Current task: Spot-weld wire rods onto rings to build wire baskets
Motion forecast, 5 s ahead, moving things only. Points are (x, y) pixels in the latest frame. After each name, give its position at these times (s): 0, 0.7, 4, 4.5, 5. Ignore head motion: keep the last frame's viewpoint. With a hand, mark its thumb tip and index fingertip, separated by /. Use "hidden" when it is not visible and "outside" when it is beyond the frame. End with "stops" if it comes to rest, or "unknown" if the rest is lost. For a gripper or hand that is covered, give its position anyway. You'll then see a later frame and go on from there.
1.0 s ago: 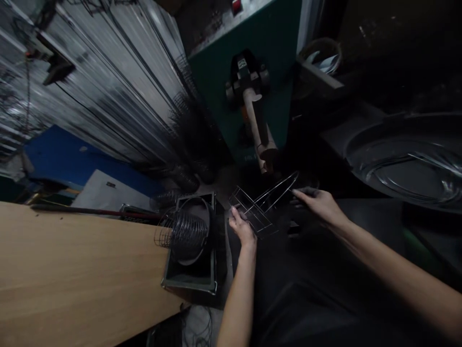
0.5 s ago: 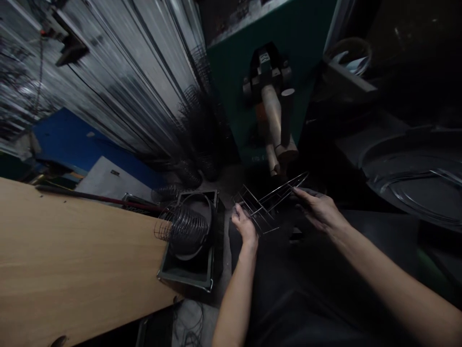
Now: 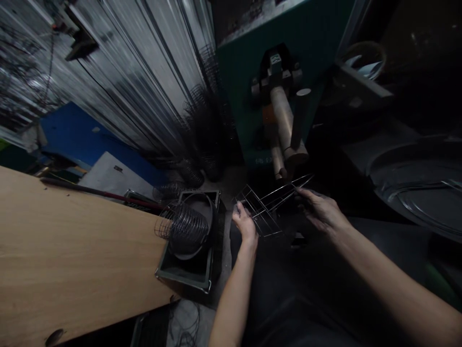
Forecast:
wire basket frame: (269, 204) (271, 200) (294, 225) (296, 241) (299, 236)
right hand: (295, 189)/(298, 188) (303, 188)/(304, 188) (320, 232)/(324, 206) (425, 199)/(433, 204) unknown

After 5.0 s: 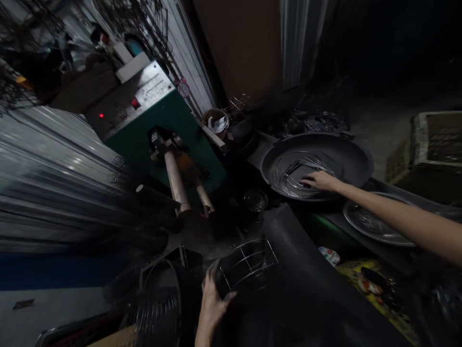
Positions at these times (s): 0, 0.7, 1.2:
wire basket frame: (248, 264) (248, 275) (249, 272)
bent wire ring: hidden (254, 226) (240, 216)
left hand: (233, 291)/(218, 260) (249, 260)/(259, 262) (241, 289)/(220, 259)

